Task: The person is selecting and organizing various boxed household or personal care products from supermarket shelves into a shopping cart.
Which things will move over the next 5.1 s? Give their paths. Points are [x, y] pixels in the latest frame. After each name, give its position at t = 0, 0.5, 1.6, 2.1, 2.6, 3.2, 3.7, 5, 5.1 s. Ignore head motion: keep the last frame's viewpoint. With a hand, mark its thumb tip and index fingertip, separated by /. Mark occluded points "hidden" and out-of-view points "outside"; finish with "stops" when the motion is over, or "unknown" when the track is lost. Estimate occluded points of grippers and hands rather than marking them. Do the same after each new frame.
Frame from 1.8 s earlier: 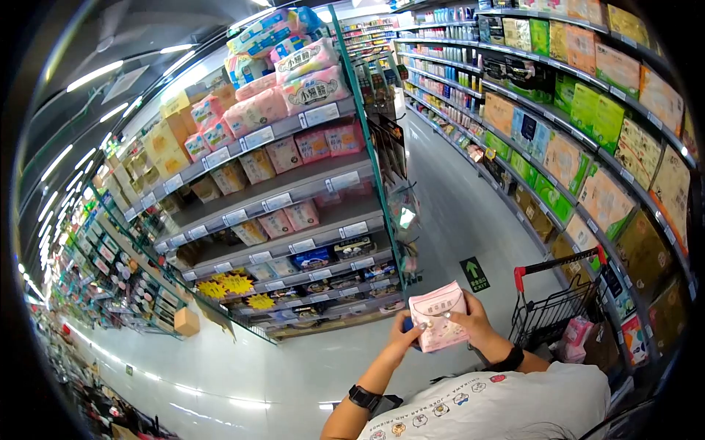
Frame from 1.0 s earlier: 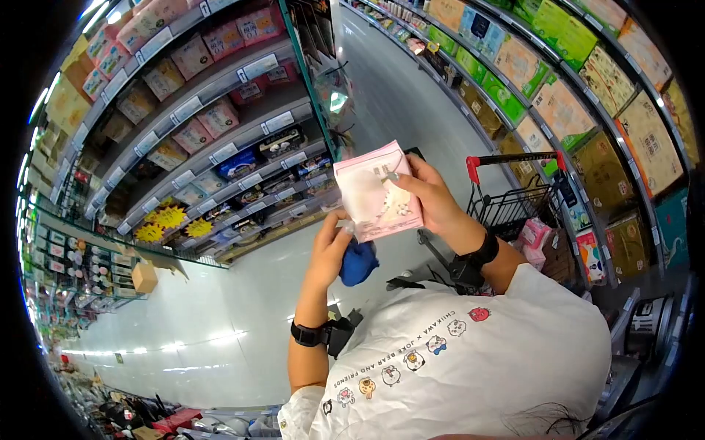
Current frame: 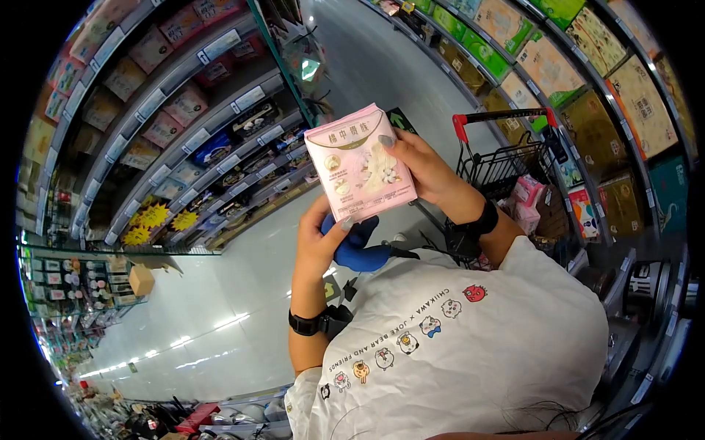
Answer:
pink sanitary pad pack: [360, 165] [372, 170] [368, 177] [308, 216] [232, 271] [204, 186] [217, 114] [139, 65] [141, 64]
blue cloth: [359, 246] [367, 249] [369, 236] [347, 263] [266, 319] [221, 226] [219, 163] [146, 104] [147, 104]
left hand: [345, 217]/[348, 195] [341, 210]/[360, 196] [379, 210]/[347, 173] [302, 246]/[314, 236] [237, 298]/[226, 286] [211, 214]/[191, 207] [217, 151]/[203, 135] [128, 89]/[125, 78] [129, 89]/[126, 78]
right hand: [385, 141]/[364, 136] [414, 146]/[363, 148] [374, 180]/[379, 140] [324, 227]/[315, 196] [240, 282]/[232, 257] [214, 194]/[210, 171] [224, 116]/[226, 102] [158, 62]/[159, 40] [161, 63]/[158, 40]

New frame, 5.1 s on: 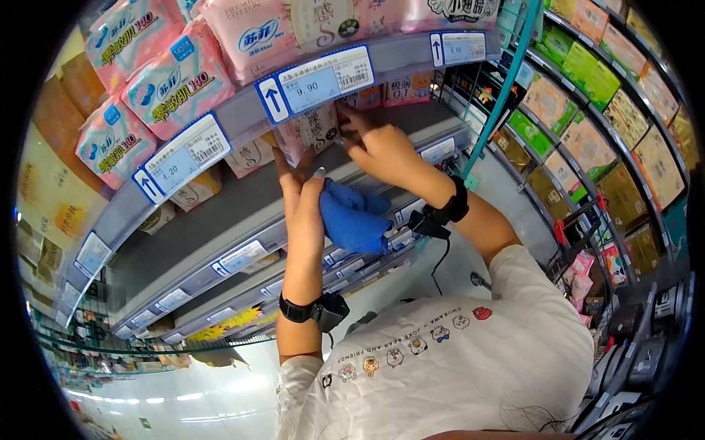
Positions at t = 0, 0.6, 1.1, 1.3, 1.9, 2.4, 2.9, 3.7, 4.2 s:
pink sanitary pad pack: [307, 132] [314, 130] [321, 127] stops
blue cloth: [354, 218] [348, 217] [451, 234] [466, 252] [486, 328] [557, 316] [597, 308] [593, 306] [598, 323]
left hand: [312, 177]/[278, 147] [314, 169]/[294, 141] [415, 216]/[401, 185] [445, 232]/[437, 218] [465, 336]/[457, 331] [554, 313]/[550, 310] [598, 301]/[593, 302] [591, 266]/[589, 271] [599, 288]/[593, 290]
right hand: [351, 146]/[345, 104] [352, 161]/[352, 110] [462, 243]/[458, 191] [480, 280]/[470, 223] [498, 331]/[500, 316] [560, 317]/[559, 312] [604, 305]/[599, 298] [597, 301]/[596, 305] [604, 318]/[601, 324]

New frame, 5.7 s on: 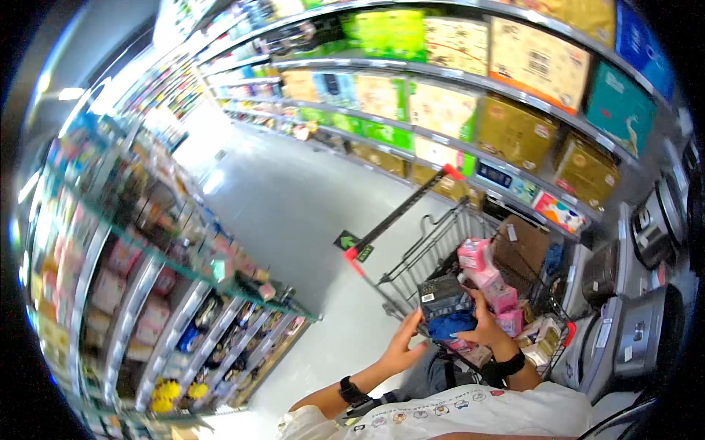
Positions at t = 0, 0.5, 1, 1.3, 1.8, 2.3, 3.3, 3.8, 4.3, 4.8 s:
blue cloth: [451, 324] [295, 424] [253, 424] [250, 414] [235, 415] [234, 437] [221, 381] [242, 400] [247, 387] [259, 398]
black and gold sanitary pad pack: [443, 297] [300, 385] [270, 424] [258, 414] [270, 403] [271, 408] [290, 405] [308, 411] [291, 406] [287, 389]
left hand: [424, 343]/[418, 309] [250, 417]/[259, 412] outside/[255, 426] outside/[231, 424] outside/[238, 417] [262, 432]/[227, 415] outside/[238, 413] outside/[259, 414] outside/[259, 415] [249, 432]/[252, 410]
right hand: [454, 337]/[465, 291] [307, 425]/[270, 428] [273, 424]/[243, 439] [267, 412]/[241, 423] [250, 414]/[221, 411] [255, 439]/[222, 431] [238, 384]/[215, 374] [258, 396]/[233, 397] [262, 397]/[238, 384] [276, 411]/[260, 405]

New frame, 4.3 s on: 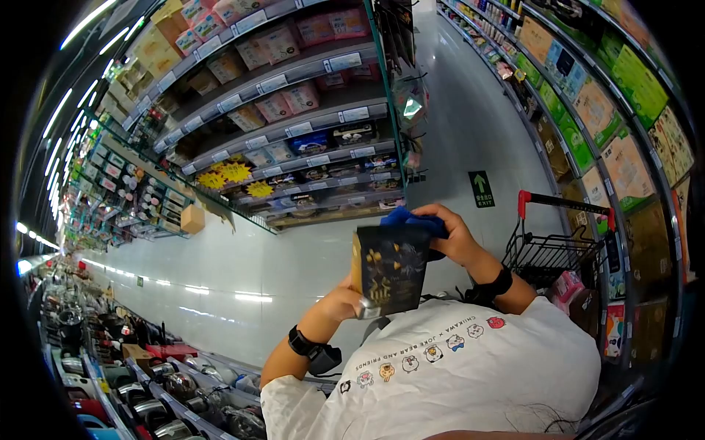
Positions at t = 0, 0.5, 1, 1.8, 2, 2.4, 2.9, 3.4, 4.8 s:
blue cloth: [416, 225] [413, 244] [409, 261] [409, 272] [417, 254] [433, 278] [432, 274] [420, 281] [274, 315]
black and gold sanitary pad pack: [389, 269] [391, 253] [371, 253] [359, 232] [356, 226] [389, 241] [389, 241] [387, 245] [229, 311]
left hand: [365, 298]/[391, 259] [360, 268]/[370, 248] [359, 263]/[368, 254] [348, 234]/[362, 229] [339, 237]/[354, 227] [384, 256]/[370, 230] [385, 259]/[355, 213] [373, 255]/[358, 220] [209, 328]/[237, 305]
right hand: [419, 245]/[413, 215] [407, 267]/[398, 250] [405, 275]/[395, 242] [418, 279]/[403, 253] [420, 256]/[411, 210] [418, 257]/[414, 211] [417, 259]/[412, 224] [413, 278]/[412, 255] [253, 296]/[259, 306]

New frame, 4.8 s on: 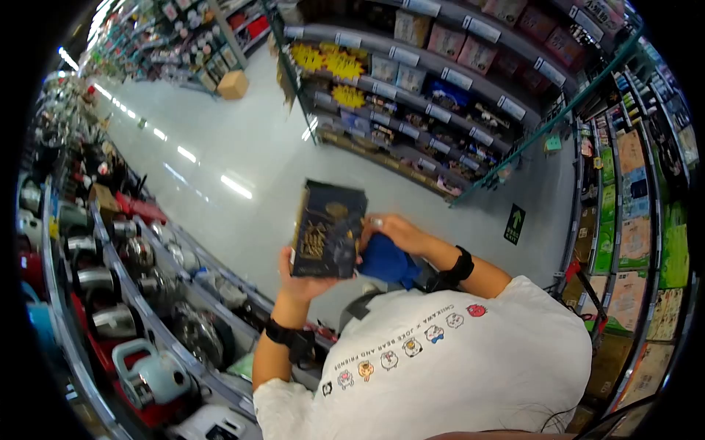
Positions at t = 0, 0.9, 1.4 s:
blue cloth: [387, 261] [420, 102] [367, 45]
black and gold sanitary pad pack: [328, 230] [387, 72] [348, 21]
left hand: [283, 240]/[340, 226] [379, 83]/[371, 67] [337, 28]/[336, 21]
right hand: [371, 226]/[365, 240] [396, 79]/[391, 82] [359, 28]/[361, 29]

